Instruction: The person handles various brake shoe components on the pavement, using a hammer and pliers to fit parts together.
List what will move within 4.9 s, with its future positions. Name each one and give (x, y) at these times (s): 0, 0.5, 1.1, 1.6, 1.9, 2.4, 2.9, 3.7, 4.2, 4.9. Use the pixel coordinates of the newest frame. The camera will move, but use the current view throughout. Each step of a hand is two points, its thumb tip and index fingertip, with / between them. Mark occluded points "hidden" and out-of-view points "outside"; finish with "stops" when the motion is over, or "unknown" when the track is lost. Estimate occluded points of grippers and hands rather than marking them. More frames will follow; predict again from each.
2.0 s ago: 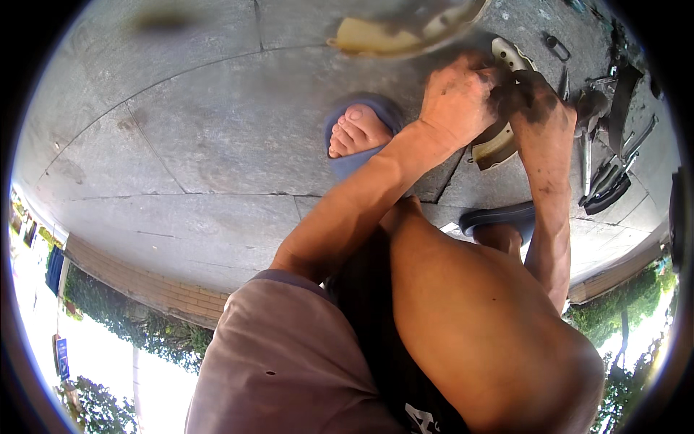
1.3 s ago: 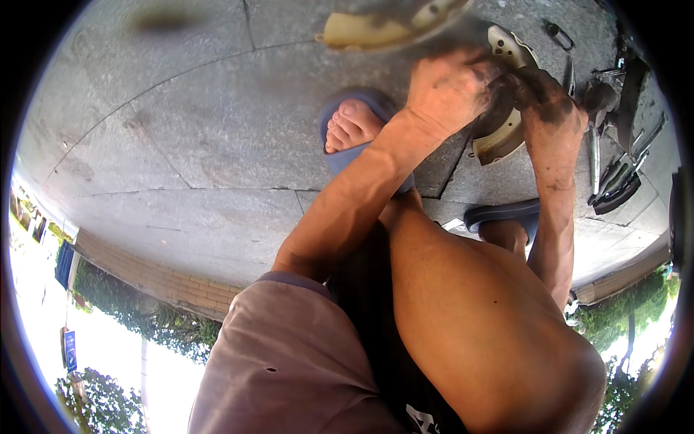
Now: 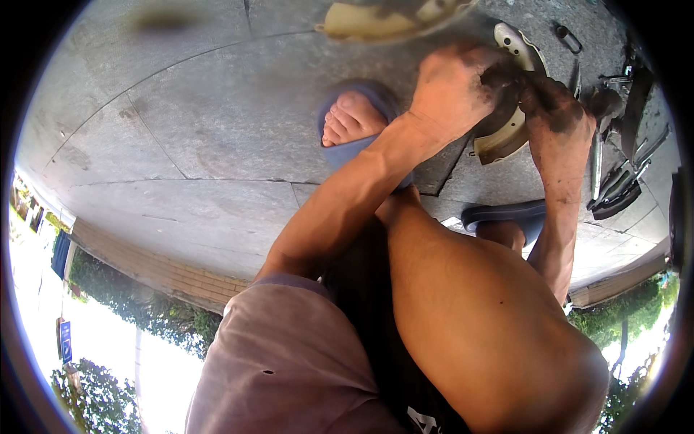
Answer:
ball-peen hammer: (602, 113) (602, 113) (602, 113) (602, 113) (602, 113) (597, 112) (605, 135) (551, 118) (557, 124) (573, 122)
curved brass-coloured brake shoe: (514, 128) (505, 136) (507, 122) (509, 118) (529, 103) (530, 101) (531, 101) (521, 111) (522, 107) (525, 103)
left hand: (502, 80)/(506, 62) (495, 85)/(503, 70) (489, 85)/(511, 74) (488, 82)/(500, 72) (481, 85)/(502, 71) (492, 80)/(508, 68) (495, 79)/(508, 66) stops
right hand: (530, 89)/(530, 76) (524, 89)/(525, 77) (523, 95)/(527, 88) (520, 89)/(518, 74) (581, 98)/(583, 88) (584, 131)/(601, 124) (594, 162)/(580, 150) (545, 143)/(555, 126) (548, 151)/(553, 132) (572, 153)/(563, 133)

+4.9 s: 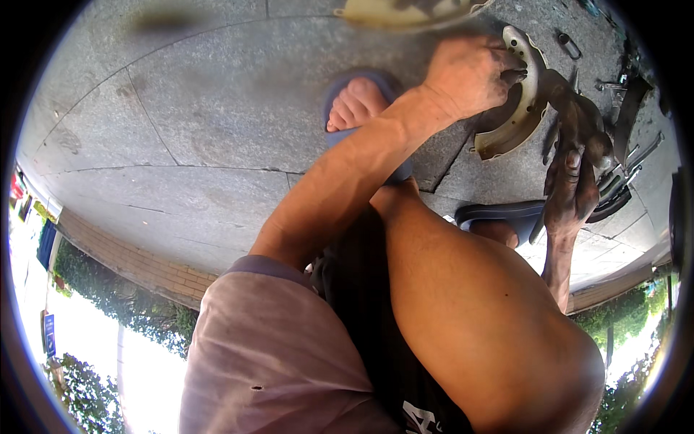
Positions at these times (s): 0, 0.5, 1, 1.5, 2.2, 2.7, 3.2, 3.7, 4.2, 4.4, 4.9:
ball-peen hammer: (577, 122) (572, 100) (562, 96) (584, 101) (578, 109) (578, 118) (567, 120) (556, 124) (586, 131) stops
curved brass-coloured brake shoe: (530, 104) (530, 108) (529, 109) (531, 107) (524, 105) (527, 112) (521, 120) (518, 126) (530, 109) (531, 112) (539, 111)
left hand: (507, 82)/(519, 68) (508, 80)/(515, 64) (505, 82)/(513, 64) (504, 84)/(516, 65) (503, 83)/(510, 67) (508, 85)/(516, 71) (506, 88)/(515, 74) (506, 88)/(517, 74) (509, 109)/(497, 77) (529, 107)/(520, 88) (534, 85)/(526, 76)
right hand: (573, 152)/(564, 135) (578, 128)/(560, 147) (584, 118)/(567, 126) (598, 127)/(571, 146) (589, 137)/(561, 144) (583, 149)/(564, 136) (575, 149)/(566, 116) (570, 152)/(562, 129) (598, 167)/(571, 147) (596, 165)/(568, 148) (592, 162)/(561, 142)

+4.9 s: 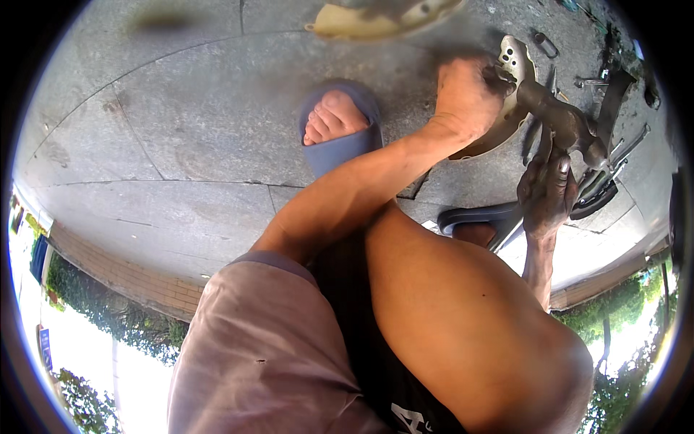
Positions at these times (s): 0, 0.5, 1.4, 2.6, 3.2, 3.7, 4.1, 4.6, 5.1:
ball-peen hammer: (560, 127) (561, 103) (566, 101) (568, 93) (559, 95) (550, 122) (563, 120) (556, 114) (568, 99)
right hand: (569, 158)/(537, 140) (575, 126)/(546, 138) (584, 128)/(552, 140) (579, 112)/(563, 126) (577, 118)/(553, 134) (560, 153)/(547, 134) (570, 150)/(543, 125) (575, 142)/(543, 135) (584, 123)/(555, 137)

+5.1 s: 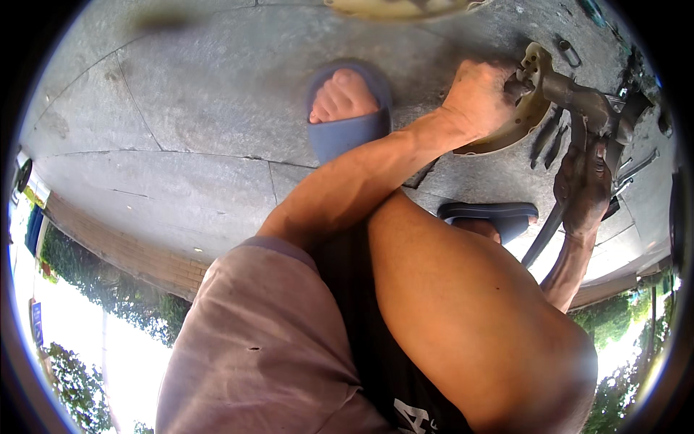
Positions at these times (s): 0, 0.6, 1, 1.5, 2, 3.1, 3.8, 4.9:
ball-peen hammer: (587, 111) (582, 120) (564, 139) (574, 137) (605, 141) (598, 136) (591, 135) (589, 136)
curved brass-coloured brake shoe: (528, 111) (526, 110) (525, 107) (527, 109) (519, 105) (518, 110) (512, 110) (509, 111)
left hand: (520, 87)/(520, 78) (521, 87)/(522, 77) (523, 87)/(519, 78) (517, 88)/(511, 65) (485, 70)/(511, 63) (491, 78)/(503, 66) (484, 78)/(503, 80) (485, 82)/(498, 83)
right hand: (600, 137)/(569, 146) (595, 153)/(562, 148) (559, 171)/(553, 153) (577, 169)/(559, 151) (605, 170)/(582, 161) (597, 150)/(573, 147) (589, 150)/(567, 145) (587, 154)/(568, 145)

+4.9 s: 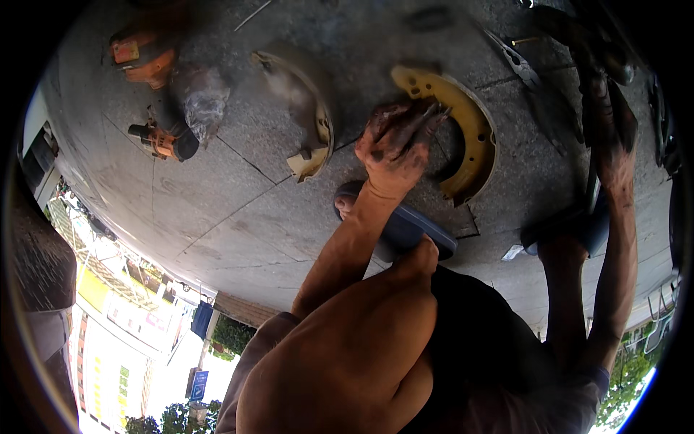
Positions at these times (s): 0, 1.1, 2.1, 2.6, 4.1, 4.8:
ball-peen hammer: (586, 52) (596, 61) hidden hidden (527, 133) (502, 133)
left hand: (436, 124)/(438, 118) (435, 132)/(441, 128) (431, 133)/(436, 134) (430, 132)/(434, 131) (425, 124)/(432, 106) (438, 118)/(441, 94)
right hand: (596, 83)/(583, 85) (595, 114)/(588, 100) (591, 147)/(587, 123) (589, 147)/(585, 124) (530, 181)/(539, 161) (502, 181)/(521, 170)

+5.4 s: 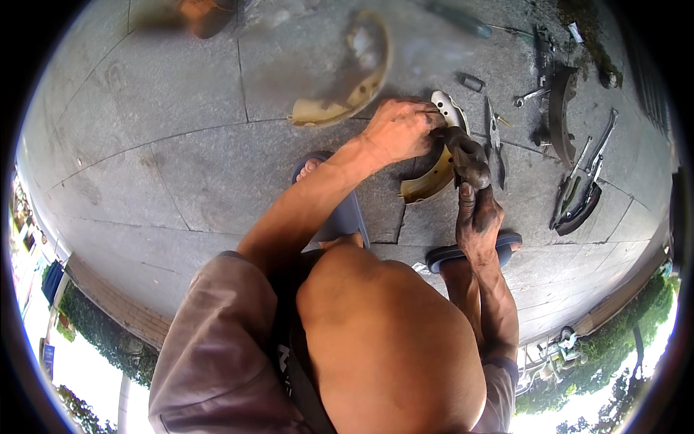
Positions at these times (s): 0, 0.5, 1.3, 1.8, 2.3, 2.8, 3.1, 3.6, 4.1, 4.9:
ball-peen hammer: (467, 157) (469, 160) (471, 160) (474, 164) (466, 155) (478, 155) (474, 156) (481, 166) (478, 160) (482, 173)
left hand: (425, 136)/(438, 123) (426, 137)/(438, 124) (422, 132)/(438, 119) (420, 138)/(438, 126) (421, 136)/(440, 126) (421, 135)/(439, 123) (421, 137)/(440, 127) (423, 137)/(442, 127) (427, 135)/(444, 123) (439, 112)/(446, 132)
right hand: (464, 185)/(471, 184) (466, 183)/(471, 181) (468, 187)/(473, 175) (471, 189)/(473, 170) (464, 182)/(468, 177) (472, 185)/(475, 173) (470, 180)/(474, 167) (471, 189)/(475, 174) (473, 189)/(474, 180) (478, 197)/(475, 181)

